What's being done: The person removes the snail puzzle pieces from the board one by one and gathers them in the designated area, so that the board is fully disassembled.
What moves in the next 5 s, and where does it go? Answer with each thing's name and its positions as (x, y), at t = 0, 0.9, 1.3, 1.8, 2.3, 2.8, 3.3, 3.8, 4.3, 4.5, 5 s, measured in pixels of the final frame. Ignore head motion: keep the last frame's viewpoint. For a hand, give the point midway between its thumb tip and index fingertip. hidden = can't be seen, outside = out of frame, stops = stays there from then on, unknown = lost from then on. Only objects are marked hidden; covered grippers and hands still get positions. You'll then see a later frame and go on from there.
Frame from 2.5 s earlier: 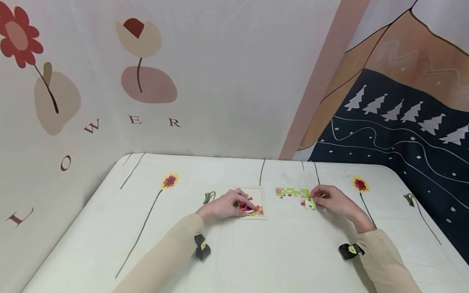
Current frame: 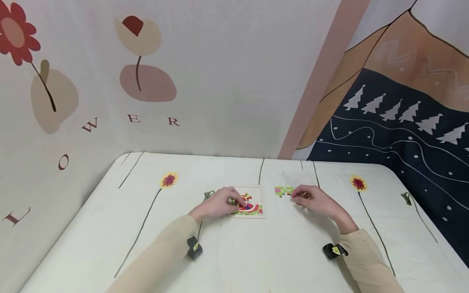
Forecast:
red and yellow snail shell center puzzle piece: (246, 200) (246, 200) (246, 200) (246, 200) (246, 200) (247, 200) (247, 198) (252, 198) (263, 199) (267, 199) (278, 198)
right hand: (287, 198) (258, 197) (251, 197) (245, 196) (244, 198) (244, 196) (245, 195) (250, 194) (261, 196) (266, 196) (276, 194)

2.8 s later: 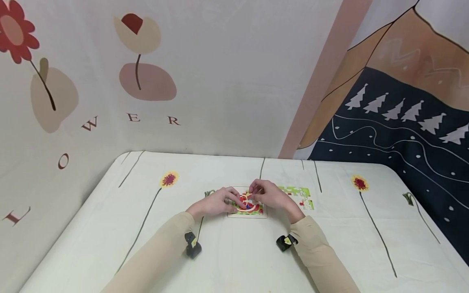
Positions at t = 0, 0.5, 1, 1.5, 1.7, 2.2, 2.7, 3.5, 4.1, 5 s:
red and yellow snail shell center puzzle piece: (247, 199) (247, 198) (252, 198) (263, 199) (267, 199) (279, 198) (288, 200) (295, 202) stops
right hand: (244, 196) (245, 195) (250, 194) (262, 196) (266, 196) (277, 194) (287, 195) (292, 198) stops

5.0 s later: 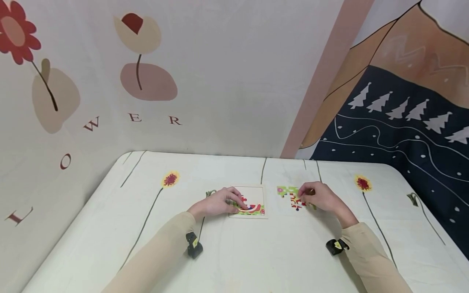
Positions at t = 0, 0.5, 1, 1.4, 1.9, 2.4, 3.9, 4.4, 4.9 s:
green puzzle edge piece with red snail head: hidden (239, 200) (239, 200) (239, 200) (239, 200) (239, 200) (243, 198) (251, 197) (256, 195)
left hand: (236, 211) (235, 209) (226, 206) (226, 210) stops
right hand: (293, 197) (285, 196) (271, 195) (259, 195) (244, 198) (237, 198) (240, 194) (247, 193) (254, 192)

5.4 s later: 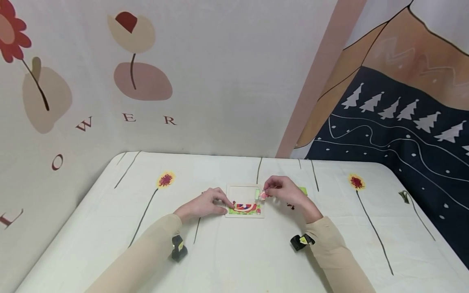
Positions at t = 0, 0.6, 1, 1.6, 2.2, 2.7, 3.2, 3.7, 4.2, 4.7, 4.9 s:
green puzzle edge piece with red snail head: (262, 195) (273, 196) (277, 198) stops
left hand: (223, 210) (224, 211) (224, 211) (224, 211) (224, 211) (224, 211) (224, 210) (230, 204) (239, 207) stops
right hand: (259, 192) (270, 191) (274, 193) (276, 195) (276, 196) (276, 195) (273, 196) (268, 197) (259, 198) (252, 200) (251, 201)

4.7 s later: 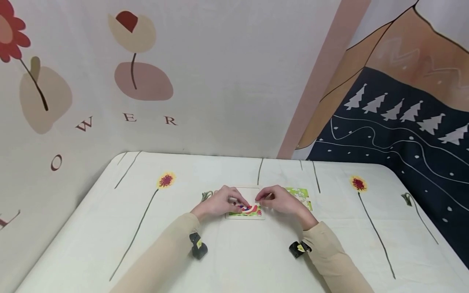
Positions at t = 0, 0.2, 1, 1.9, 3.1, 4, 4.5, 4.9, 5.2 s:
green puzzle corner piece with red snail tail: (256, 211) (256, 211) (256, 210) (257, 209) (268, 209) (288, 209) (299, 210) (307, 214) (309, 215)
right hand: (253, 202) (252, 203) (252, 205) (252, 205) (264, 202) (284, 202) (294, 204) (300, 208) (304, 209)

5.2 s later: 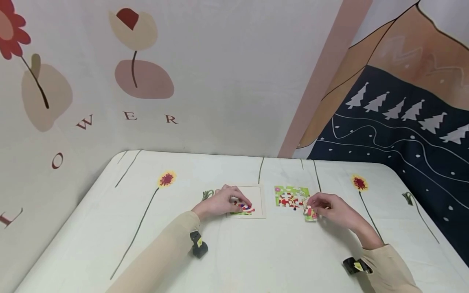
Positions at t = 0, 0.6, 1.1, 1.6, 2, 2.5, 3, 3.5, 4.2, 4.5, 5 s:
left hand: (240, 209) (240, 209) (240, 209) (240, 209) (239, 206) (232, 204) (230, 207) stops
right hand: (305, 208) (305, 210) (305, 212) (302, 209) (289, 209) (274, 207) (260, 206) (251, 209) (243, 209) stops

